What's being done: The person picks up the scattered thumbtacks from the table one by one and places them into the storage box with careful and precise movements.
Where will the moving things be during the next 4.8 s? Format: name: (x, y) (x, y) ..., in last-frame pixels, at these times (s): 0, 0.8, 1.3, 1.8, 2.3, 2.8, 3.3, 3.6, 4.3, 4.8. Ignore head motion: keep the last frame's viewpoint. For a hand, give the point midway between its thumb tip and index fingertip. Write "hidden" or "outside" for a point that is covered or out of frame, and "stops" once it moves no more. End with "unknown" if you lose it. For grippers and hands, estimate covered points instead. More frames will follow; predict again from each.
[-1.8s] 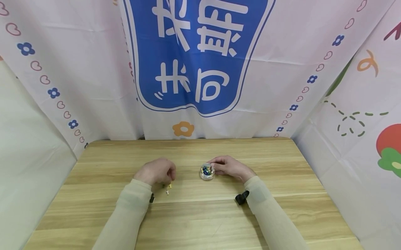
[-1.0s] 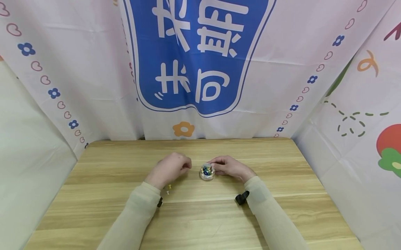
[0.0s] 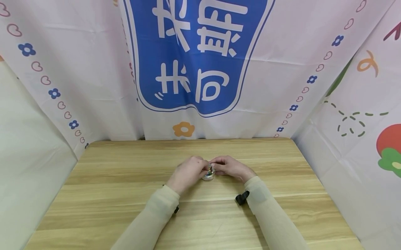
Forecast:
dark green thumbtack: hidden hidden hidden hidden hidden hidden (183, 174) (189, 172) (205, 167) hidden
left hand: (202, 173) (185, 173) (172, 177) (159, 184) (160, 187) (166, 183) (177, 176) (185, 173) (199, 169) (194, 169)

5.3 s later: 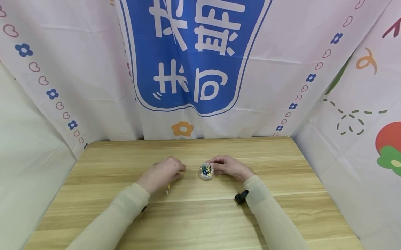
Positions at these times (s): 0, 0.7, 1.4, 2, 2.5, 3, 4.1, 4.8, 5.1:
yellow thumbtack: (169, 187) (169, 187) (177, 184) (187, 178) hidden hidden hidden hidden hidden
left hand: (176, 176) (163, 183) (169, 183) (181, 180) (191, 175) (202, 171) (173, 183) (161, 193) (163, 191)

